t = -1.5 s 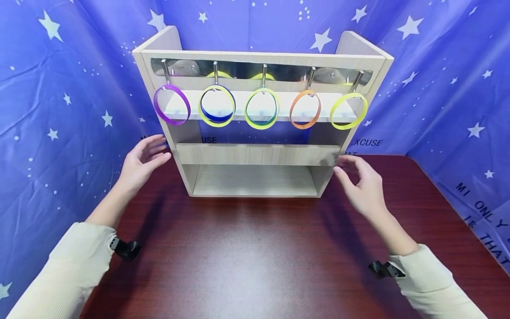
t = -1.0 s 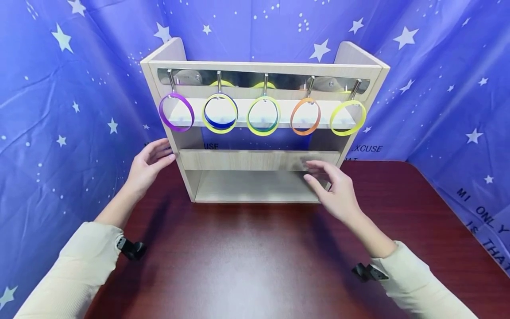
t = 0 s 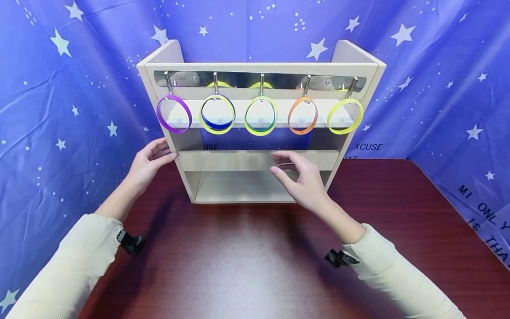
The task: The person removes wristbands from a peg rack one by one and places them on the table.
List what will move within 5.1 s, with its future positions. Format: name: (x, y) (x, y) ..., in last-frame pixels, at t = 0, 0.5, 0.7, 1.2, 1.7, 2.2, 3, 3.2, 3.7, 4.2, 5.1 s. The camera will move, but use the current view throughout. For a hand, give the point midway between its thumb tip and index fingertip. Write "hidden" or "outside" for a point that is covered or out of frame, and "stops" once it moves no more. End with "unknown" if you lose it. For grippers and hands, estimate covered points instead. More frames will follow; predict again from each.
right hand: (276, 163) (263, 161) (257, 160) (243, 156) (231, 151) (217, 148) (200, 142) (197, 138) (192, 130) (189, 124) (180, 122)

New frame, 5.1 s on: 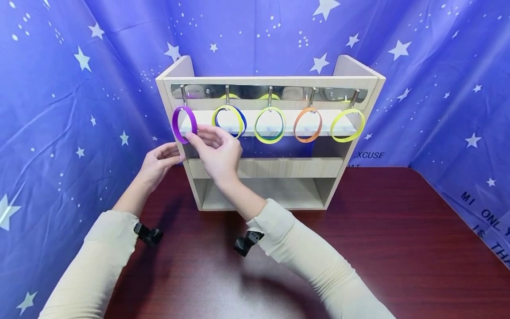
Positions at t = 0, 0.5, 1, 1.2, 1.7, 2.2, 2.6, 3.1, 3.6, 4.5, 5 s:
purple wristband: (185, 125) (183, 125) (183, 125) (186, 126) (185, 125) (181, 127) (184, 136) (188, 160) (196, 175) (198, 199) (197, 213)
right hand: (193, 130) (195, 127) (199, 130) (203, 131) (201, 128) (199, 129) (201, 135) (204, 154) (210, 170) (210, 195) (208, 207)

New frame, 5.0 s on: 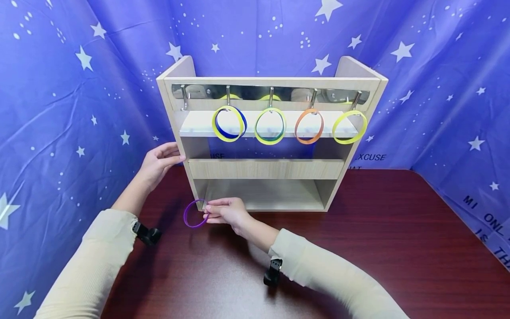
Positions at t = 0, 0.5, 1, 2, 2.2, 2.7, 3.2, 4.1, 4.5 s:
purple wristband: (197, 214) (194, 222) (194, 229) (196, 232) stops
right hand: (208, 208) (206, 217) (205, 225) (206, 228) (206, 229) (209, 231) (211, 227) (219, 200) (223, 188)

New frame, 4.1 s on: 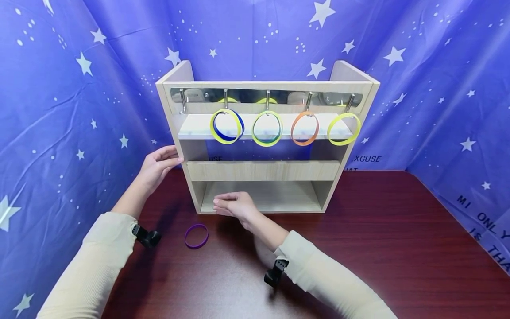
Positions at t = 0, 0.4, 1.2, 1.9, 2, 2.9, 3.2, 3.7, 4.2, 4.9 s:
yellow wristband: (226, 127) (226, 127) (226, 127) (225, 126) (225, 126) (223, 126) (222, 126) (223, 124) (219, 137) (211, 166)
right hand: (217, 202) (221, 190) (232, 161) (237, 143) (237, 142) (234, 137) (234, 135) (238, 130) (238, 138) (229, 164)

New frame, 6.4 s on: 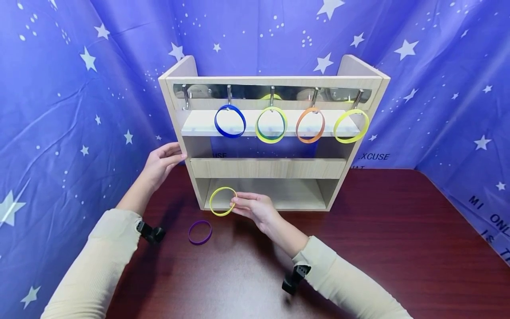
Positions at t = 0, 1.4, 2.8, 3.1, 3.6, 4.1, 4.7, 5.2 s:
yellow wristband: (223, 201) (220, 220) (221, 235) stops
right hand: (237, 199) (233, 217) (232, 228) (233, 228) (235, 229) (234, 229) (236, 229) (240, 226)

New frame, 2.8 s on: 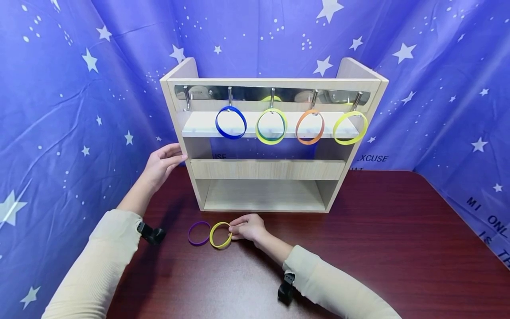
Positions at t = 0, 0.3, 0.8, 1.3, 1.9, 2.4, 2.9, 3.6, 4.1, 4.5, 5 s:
right hand: (231, 229) (233, 229) (235, 230) (234, 230) (236, 230) (240, 226) (242, 215) (241, 195) (243, 178) (246, 162) (248, 147)

